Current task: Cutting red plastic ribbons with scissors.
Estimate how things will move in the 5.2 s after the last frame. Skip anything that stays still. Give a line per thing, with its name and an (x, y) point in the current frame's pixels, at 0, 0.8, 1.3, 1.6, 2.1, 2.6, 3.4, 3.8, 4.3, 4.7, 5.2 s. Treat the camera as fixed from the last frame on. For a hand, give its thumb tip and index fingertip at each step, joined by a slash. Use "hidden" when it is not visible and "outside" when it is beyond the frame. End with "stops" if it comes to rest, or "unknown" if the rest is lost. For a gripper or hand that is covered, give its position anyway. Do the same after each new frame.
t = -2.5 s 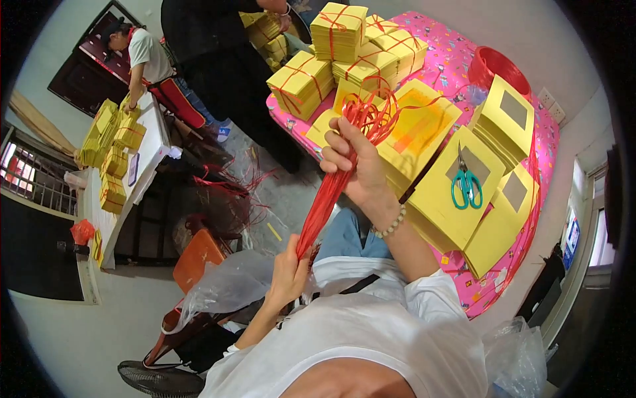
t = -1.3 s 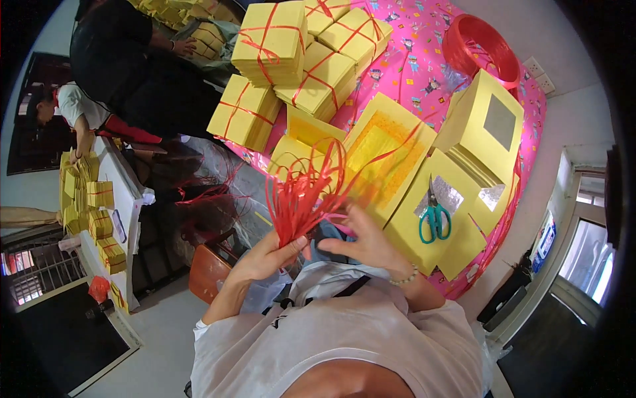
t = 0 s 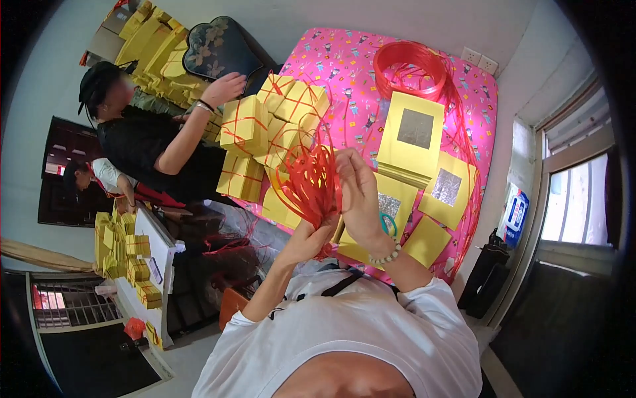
bundle of red plastic ribbons: (314, 194) (165, 258) (171, 298) (198, 300) (246, 278) (244, 281) (235, 269) (249, 268) (264, 247) (264, 225) (279, 232)
left hand: (332, 220)/(337, 221) (107, 241)/(121, 253) (77, 320)/(83, 329) (133, 300)/(134, 298) (229, 264)/(248, 281) (263, 249)/(271, 250) (235, 282)/(234, 287) (210, 266)/(248, 275) (267, 257)/(275, 255) (269, 237)/(268, 243) (277, 252)/(277, 259)
right hand: (345, 156)/(332, 164) (216, 275)/(214, 255) (284, 263)/(283, 257) (261, 255)/(263, 251) (231, 298)/(230, 296) (225, 325)/(226, 320) (246, 266)/(242, 260) (230, 293)/(232, 290) (250, 286)/(251, 286) (315, 249)/(315, 237) (380, 227)/(393, 216)

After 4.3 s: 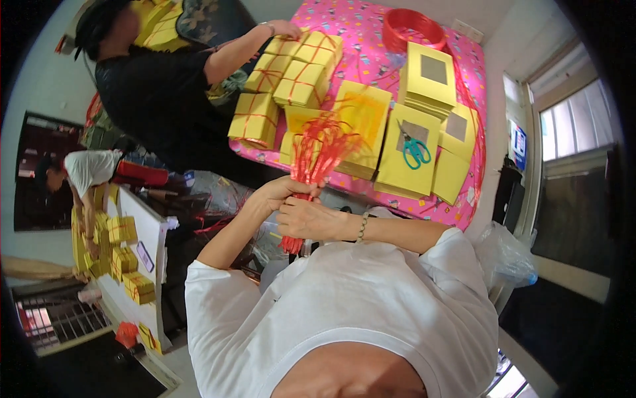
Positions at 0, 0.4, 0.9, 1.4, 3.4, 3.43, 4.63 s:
bundle of red plastic ribbons: (310, 174) (305, 152) (325, 157) (336, 162) (325, 156) stops
teal-handled scissors: (410, 144) (410, 144) (408, 144) (407, 148) (373, 184) (370, 185) (369, 178)
left hand: (315, 185)/(322, 184) (310, 166)/(311, 171) (325, 179)/(324, 189) (335, 184)/(335, 193) (327, 166)/(331, 189) (327, 167)/(331, 189) (331, 175)/(328, 192)
right hand: (292, 229)/(295, 227) (362, 175)/(361, 162) (409, 158)/(420, 147) (412, 150)/(412, 148) (384, 189)/(370, 208) (382, 189)/(368, 209) (381, 177)/(362, 197)

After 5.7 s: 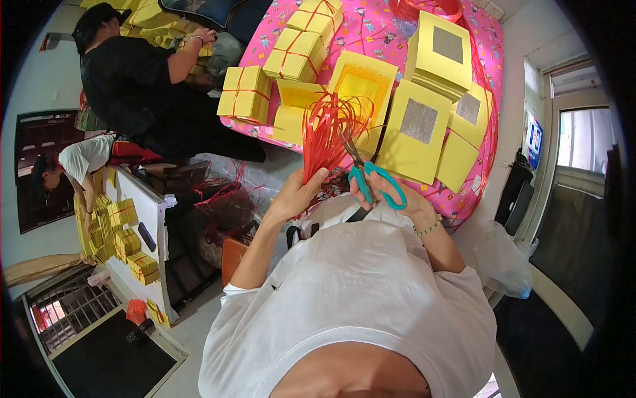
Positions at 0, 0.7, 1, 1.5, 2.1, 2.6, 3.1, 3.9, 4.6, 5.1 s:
bundle of red plastic ribbons: (322, 151) (328, 149) (329, 150) (330, 151) (335, 155) (335, 156) (335, 157) (327, 154) stops
teal-handled scissors: (363, 169) (362, 159) (361, 157) (363, 158) (364, 158) (366, 158) (380, 152) (395, 164) (402, 161) (377, 171)
left hand: (326, 167)/(329, 179) (328, 171)/(330, 176) (328, 173)/(331, 179) (330, 174)/(334, 180) (334, 178)/(337, 184) (333, 180)/(335, 187) (333, 182)/(334, 192) (320, 173)/(328, 196) (312, 168)/(328, 192) (318, 172)/(328, 189)
right hand: (371, 172)/(355, 191) (367, 162)/(357, 181) (368, 162)/(353, 179) (370, 164)/(354, 181) (372, 160)/(359, 180) (375, 157)/(362, 181) (395, 149)/(376, 176) (417, 163)/(381, 191) (424, 160)/(392, 187) (398, 167)/(366, 203)

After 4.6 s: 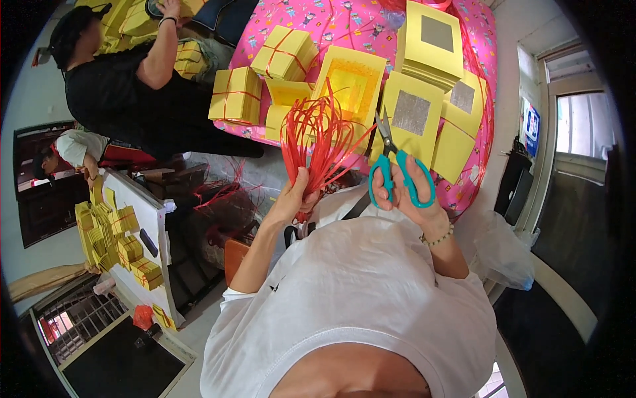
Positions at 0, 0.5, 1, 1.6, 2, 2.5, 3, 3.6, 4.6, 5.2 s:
bundle of red plastic ribbons: (314, 152) (314, 152) (322, 152) (318, 150) (320, 149) (322, 151) stops
teal-handled scissors: (392, 155) (367, 167) (372, 156) (392, 158) (352, 178) (349, 166) (352, 158) (352, 157) (354, 156) (357, 165)
left hand: (302, 167)/(320, 190) (308, 170)/(320, 187) (316, 176)/(321, 184) (311, 171)/(314, 188) (315, 169)/(316, 188) (321, 173)/(320, 185) (325, 177)/(324, 182) (327, 183)/(326, 180) (325, 183)/(324, 182) (322, 177)/(319, 186)
right hand: (414, 153)/(383, 183) (387, 162)/(358, 200) (389, 145)/(364, 181) (415, 162)/(380, 191) (366, 179)/(349, 209) (360, 167)/(345, 196) (366, 155)/(348, 187) (363, 153)/(350, 185) (363, 155)/(355, 184) (368, 166)/(354, 197)

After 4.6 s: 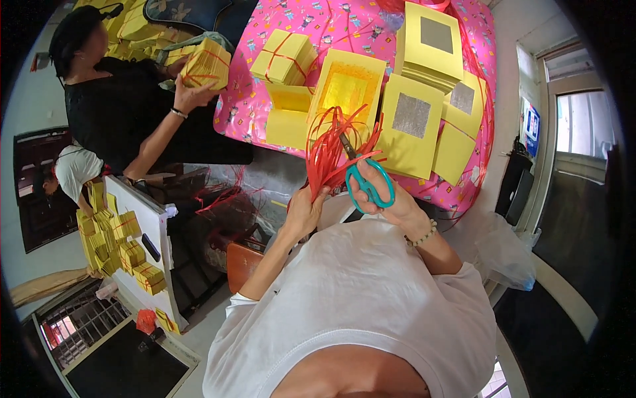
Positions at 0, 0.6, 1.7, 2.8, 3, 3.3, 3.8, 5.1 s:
teal-handled scissors: (355, 162) (358, 171) (360, 164) (361, 166) (363, 163) (363, 163) (361, 166) (355, 179)
right hand: (364, 161)/(356, 190) (370, 172)/(355, 203) (365, 166)/(356, 192) (358, 174)/(356, 191) (362, 167)/(357, 189) (363, 168)/(361, 192) (366, 167)/(358, 190) (366, 180)/(356, 207)

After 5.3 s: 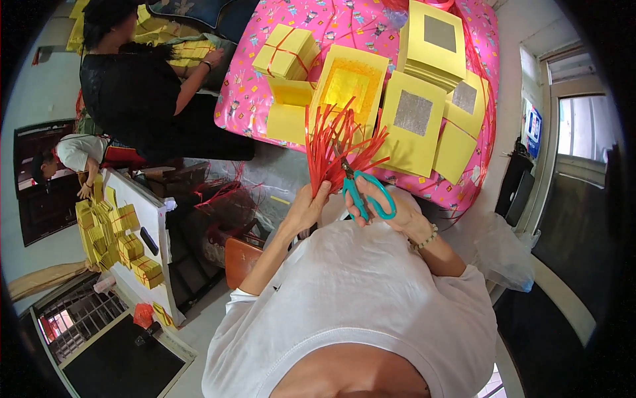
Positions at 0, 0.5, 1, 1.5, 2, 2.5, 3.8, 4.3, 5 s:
bundle of red plastic ribbons: (328, 157) (329, 157) (329, 157) (331, 158) (332, 158) (336, 159) (310, 163) (314, 163) (311, 158)
teal-handled scissors: (352, 174) (349, 171) (350, 171) (356, 161) (356, 160) (366, 153) (382, 160) (374, 145) (385, 144)
left hand: (326, 181)/(326, 194) (328, 181)/(330, 192) (328, 180)/(329, 195) (328, 181)/(332, 193) (327, 181)/(332, 193) (334, 186)/(333, 194) (294, 178)/(311, 207) (301, 182)/(317, 207) (315, 190)/(318, 191)
right hand: (361, 176)/(353, 205) (358, 172)/(347, 200) (357, 172)/(345, 202) (369, 157)/(352, 188) (365, 160)/(357, 186) (375, 145)/(358, 177) (414, 157)/(377, 195) (397, 142)/(373, 174) (379, 151)/(386, 159)

